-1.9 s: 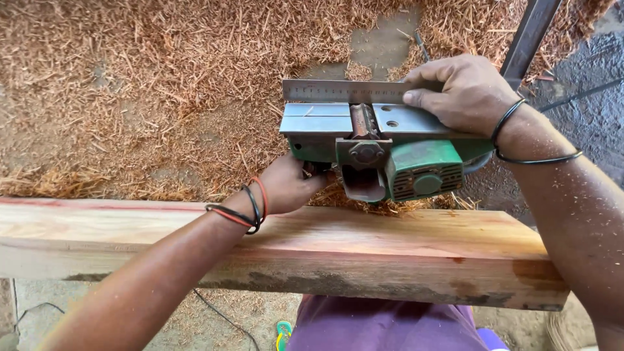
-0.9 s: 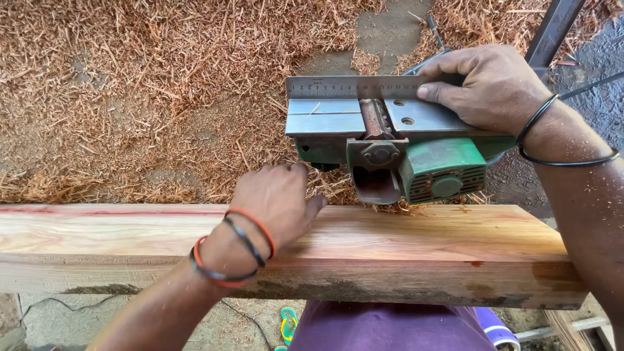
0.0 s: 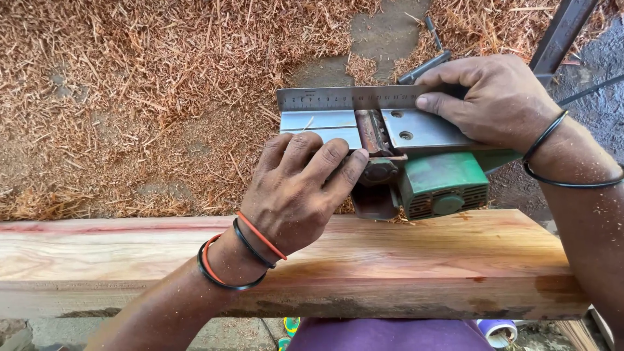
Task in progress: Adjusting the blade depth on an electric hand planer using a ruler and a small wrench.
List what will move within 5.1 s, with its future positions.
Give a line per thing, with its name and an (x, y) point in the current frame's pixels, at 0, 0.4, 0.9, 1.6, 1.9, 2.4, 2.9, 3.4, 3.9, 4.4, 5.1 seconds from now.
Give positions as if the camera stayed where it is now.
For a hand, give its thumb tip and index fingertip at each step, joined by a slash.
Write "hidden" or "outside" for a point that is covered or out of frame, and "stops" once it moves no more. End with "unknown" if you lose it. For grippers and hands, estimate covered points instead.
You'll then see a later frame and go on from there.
steel try square ruler: (402, 97) (404, 97) (405, 98) (406, 98) (406, 99) (406, 98) (405, 99) (405, 98) (406, 98) (424, 112) (420, 124)
right hand: (423, 103)/(422, 85) (425, 103)/(426, 85) (425, 104)/(427, 88) (426, 106)/(427, 89) (426, 106)/(428, 90) (426, 105)/(427, 89) (426, 105)/(428, 88) (427, 106)/(425, 89) (426, 106)/(426, 90) (446, 122)/(451, 100) (443, 136)/(446, 111)

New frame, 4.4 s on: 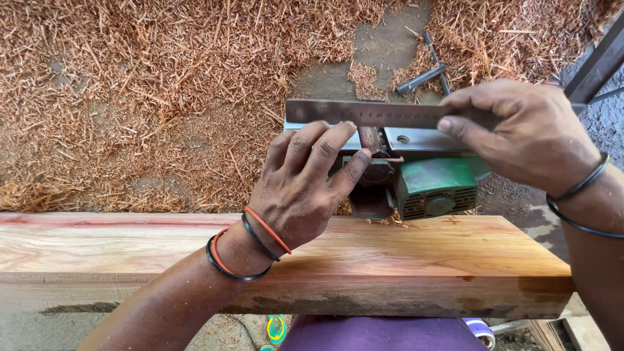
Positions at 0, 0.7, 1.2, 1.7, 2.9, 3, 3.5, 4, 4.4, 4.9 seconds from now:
steel try square ruler: (424, 116) (420, 128) stops
right hand: (444, 127)/(450, 106) (441, 140)/(445, 117) stops

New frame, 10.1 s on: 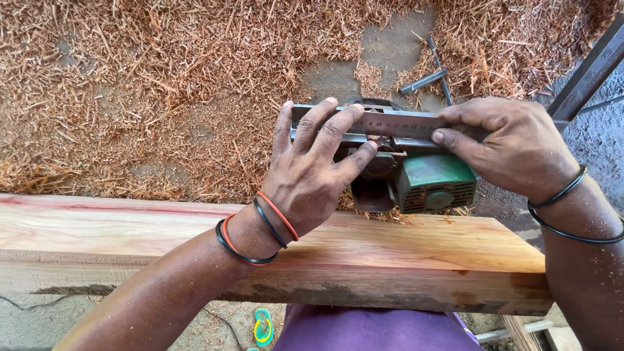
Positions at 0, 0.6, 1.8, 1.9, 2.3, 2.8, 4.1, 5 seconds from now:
steel try square ruler: (418, 127) (420, 128) (419, 128) (419, 130) (417, 98) (412, 101) stops
right hand: (439, 138)/(442, 117) (439, 139)/(442, 118) (438, 139)/(439, 121) (440, 138)/(441, 120) (434, 107)/(435, 90) (429, 109)/(427, 96) stops

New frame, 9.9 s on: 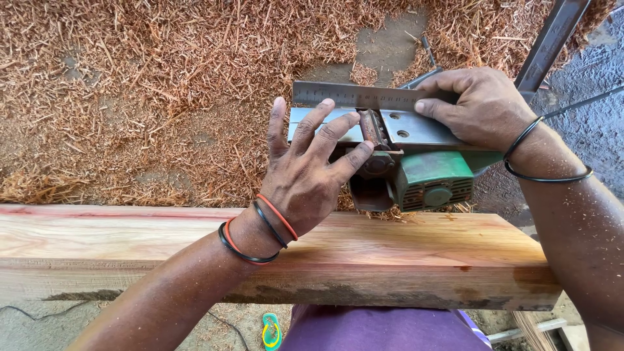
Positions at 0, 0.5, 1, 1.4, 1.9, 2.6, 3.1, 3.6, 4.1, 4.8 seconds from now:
steel try square ruler: (404, 99) (419, 119) (414, 123) stops
right hand: (420, 108)/(419, 95) (438, 129)/(438, 110) (434, 133)/(433, 113) stops

